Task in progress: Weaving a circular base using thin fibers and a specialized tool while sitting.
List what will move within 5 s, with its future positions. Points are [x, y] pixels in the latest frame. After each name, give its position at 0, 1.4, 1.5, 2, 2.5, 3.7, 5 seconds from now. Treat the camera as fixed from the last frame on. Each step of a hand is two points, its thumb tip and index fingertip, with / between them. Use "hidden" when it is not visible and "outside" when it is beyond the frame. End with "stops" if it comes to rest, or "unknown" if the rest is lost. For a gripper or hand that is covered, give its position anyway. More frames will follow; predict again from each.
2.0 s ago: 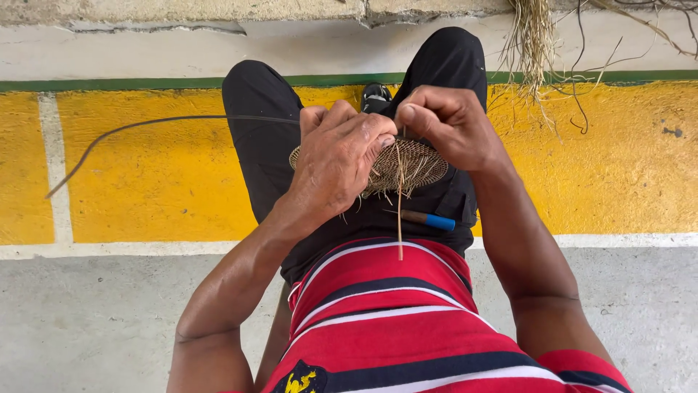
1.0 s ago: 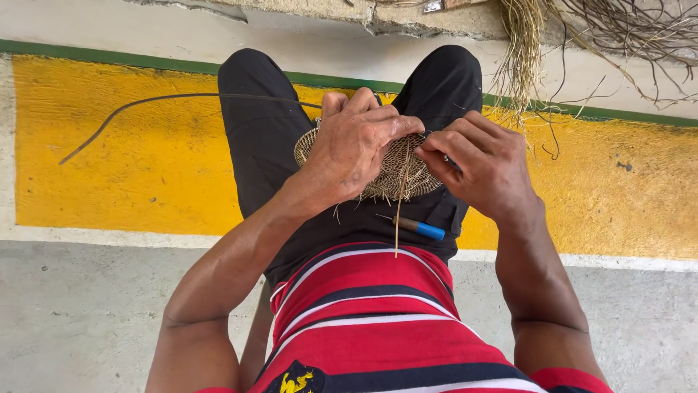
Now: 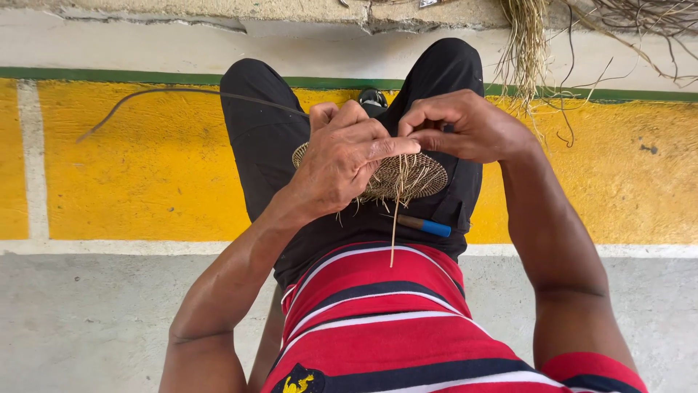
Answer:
round woven fiber base: [373, 169] [367, 164] [367, 163] [364, 164] [377, 167] [384, 159] [368, 144]
left hand: [389, 156]/[418, 146] [388, 140]/[407, 128] [389, 139]/[407, 130] [390, 145]/[409, 129] [393, 146]/[413, 138] [402, 135]/[395, 133] [396, 99]/[398, 82]
right hand: [415, 139]/[405, 132] [408, 157]/[414, 143] [408, 153]/[421, 143] [406, 152]/[418, 145] [412, 134]/[398, 123] [397, 121]/[412, 131] [413, 109]/[408, 93]

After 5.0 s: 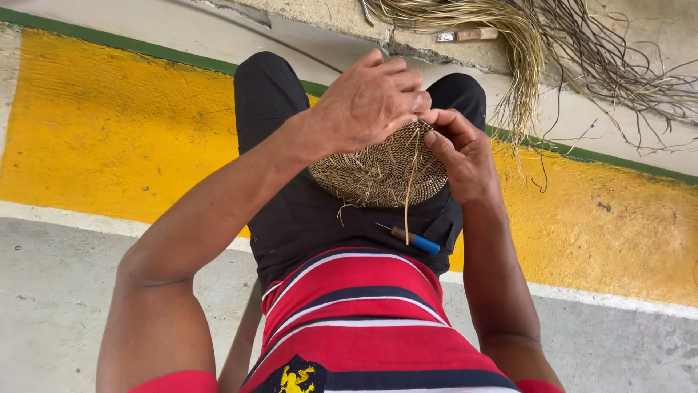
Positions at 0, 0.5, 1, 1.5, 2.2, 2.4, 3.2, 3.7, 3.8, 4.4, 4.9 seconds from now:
round woven fiber base: [378, 159] [379, 153] [319, 66] [347, 94] [394, 161] [397, 173] [391, 183] [353, 194] [354, 190] [346, 191] [344, 194]
blue-handled awl: [414, 239] [414, 239] [403, 246] [428, 203] [409, 190] [410, 207] [394, 217] [376, 152] [376, 150] [376, 144] [373, 136]
small wooden-handled knife: [469, 35] [469, 35] [469, 35] [469, 35] [469, 35] [469, 35] [469, 35] [469, 35] [469, 35] [434, 4] [629, 18]
left hand: [414, 123]/[418, 108] [406, 123]/[399, 101] [259, 12]/[260, 5] [318, 46]/[312, 40] [388, 156]/[385, 145] [385, 177]/[394, 162] [373, 153]/[372, 140] [349, 138]/[348, 137] [348, 135]/[346, 132] [346, 138]/[342, 135] [333, 127]/[333, 116]
right hand: [426, 135]/[423, 120] [422, 127]/[419, 115] [402, 254]/[403, 239] [420, 217]/[422, 181] [415, 191]/[410, 169] [418, 213]/[407, 190] [516, 163]/[490, 157] [450, 69]/[443, 64] [450, 66]/[446, 54] [432, 41]/[437, 39] outside/[677, 17]

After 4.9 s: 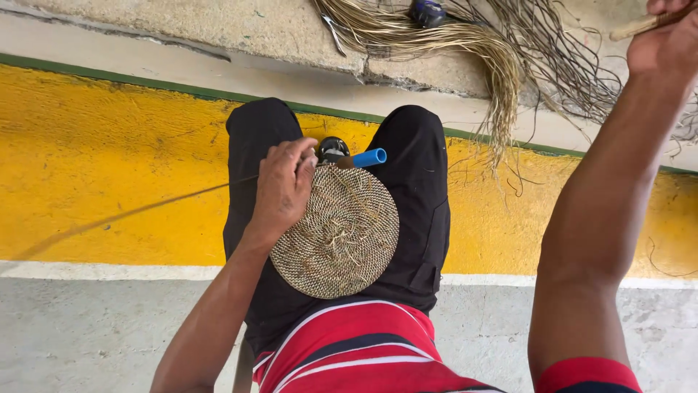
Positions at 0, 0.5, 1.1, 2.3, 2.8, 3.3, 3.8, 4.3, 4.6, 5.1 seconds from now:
round woven fiber base: [334, 230] [336, 216] stops
blue-handled awl: [361, 159] [367, 136] stops
small wooden-handled knife: [643, 24] [408, 213] [488, 257] [505, 252] [514, 259] [517, 258] [632, 271] [491, 231] [481, 237] [510, 238]
long pale fiber strand: hidden [360, 146] [355, 277] [384, 303] [386, 303] [381, 307] [379, 301] [387, 298] [385, 298] [379, 302]
left hand: [315, 158]/[315, 143] [347, 113]/[357, 110] [328, 105]/[332, 97] [396, 221]/[401, 239] [394, 227]/[398, 243] [386, 219]/[382, 225] [356, 223]/[360, 224] [370, 222]/[372, 212] [370, 221]/[368, 213] [333, 196]/[330, 194]
right hand: outside/[686, 6] [381, 171]/[382, 172] [461, 210]/[467, 191] [425, 202]/[428, 182] [431, 203]/[437, 182] [435, 201]/[438, 166] [526, 159]/[522, 156] [416, 189]/[412, 181] [412, 195]/[410, 184] [436, 194]/[431, 182]

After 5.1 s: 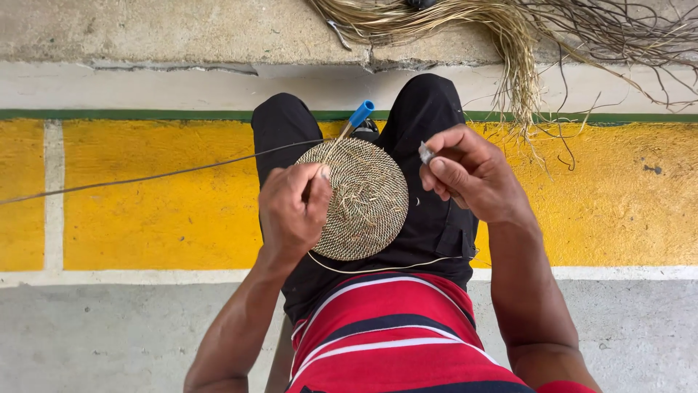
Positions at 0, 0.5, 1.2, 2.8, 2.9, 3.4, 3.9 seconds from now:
round woven fiber base: [348, 199] [348, 199] [348, 199] [322, 125] [325, 128] [352, 150] [339, 144]
blue-handled awl: [358, 117] [358, 117] [358, 117] [365, 121] [375, 130] [412, 183] [405, 239]
small wooden-handled knife: [429, 156] [369, 172] [392, 22] [394, 2] [394, 2] hidden hidden
long pale fiber strand: [382, 270] [382, 276] [366, 274] hidden hidden [414, 99] [380, 217]
left hand: [327, 174]/[326, 173] [366, 204]/[367, 210] [320, 198]/[329, 207] [302, 80]/[312, 77] [315, 85]/[323, 84] [389, 130]/[387, 118] [364, 86]/[360, 92]
right hand: [429, 162]/[423, 152] [385, 187]/[382, 182] [403, 31]/[402, 26] [635, 95]/[627, 101] [620, 99]/[613, 105] [419, 156]/[419, 155] [409, 248]/[405, 236]

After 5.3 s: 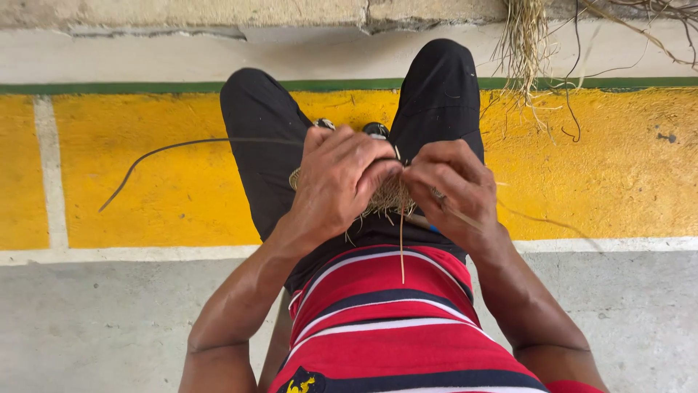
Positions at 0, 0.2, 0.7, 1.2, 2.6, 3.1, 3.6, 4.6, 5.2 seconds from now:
round woven fiber base: [373, 186] [376, 194] [379, 184] [380, 183] [387, 176] [385, 176] [367, 159] [371, 164] [374, 162]
long pale fiber strand: [480, 225] [482, 242] [409, 167] [414, 186] hidden hidden [436, 70] [632, 159] [467, 51]
left hand: [398, 168]/[391, 157] [400, 195]/[394, 177] [407, 177]/[404, 162] [409, 176]/[409, 164] [410, 170]/[412, 163] [410, 179]/[412, 168] [406, 140]/[397, 129] [402, 117]/[401, 118] [418, 142]/[411, 108]
right hand: [409, 174]/[416, 168] [421, 169]/[415, 165] [450, 47]/[435, 68] outside unknown

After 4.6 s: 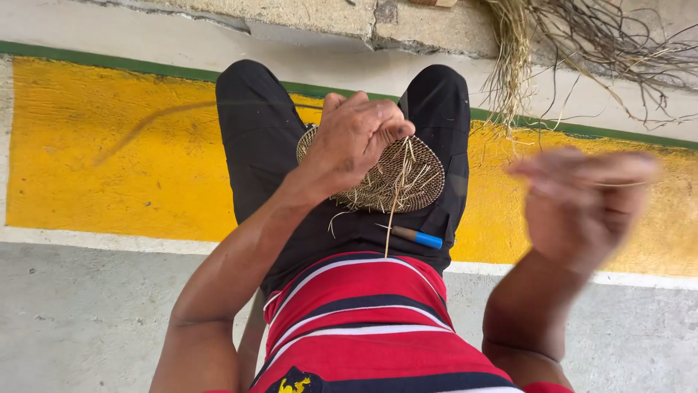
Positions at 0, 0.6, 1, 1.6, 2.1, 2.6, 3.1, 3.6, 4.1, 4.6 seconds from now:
round woven fiber base: [373, 168] [374, 167] [374, 169] [370, 141] [376, 152] [374, 157] [373, 160] [370, 156] [368, 158] [373, 141]
blue-handled awl: [417, 237] [417, 237] [417, 237] [426, 236] [408, 190] [413, 206] [407, 194] [407, 189] [399, 189] [420, 167]
long pale fiber strand: [611, 183] [480, 75] [447, 95] [387, 57] [394, 85] [394, 86] [394, 86] [397, 86] [392, 84] [410, 81]
left hand: [410, 126]/[405, 129] [419, 153]/[416, 121] [418, 157]/[420, 124] [396, 130]/[386, 114] [395, 153]/[390, 134] [394, 157]/[391, 141] [391, 159]/[395, 139] [390, 159]/[393, 135] [386, 157]/[392, 141] [358, 175]/[343, 162]
right hand: [584, 192]/[570, 194] [459, 155]/[476, 158] [424, 158]/[436, 153] [413, 241]/[413, 224] [407, 195]/[409, 162] [417, 188]/[400, 164] [407, 195]/[403, 163] [410, 195]/[400, 156] [401, 192]/[395, 162] [410, 169]/[411, 141]

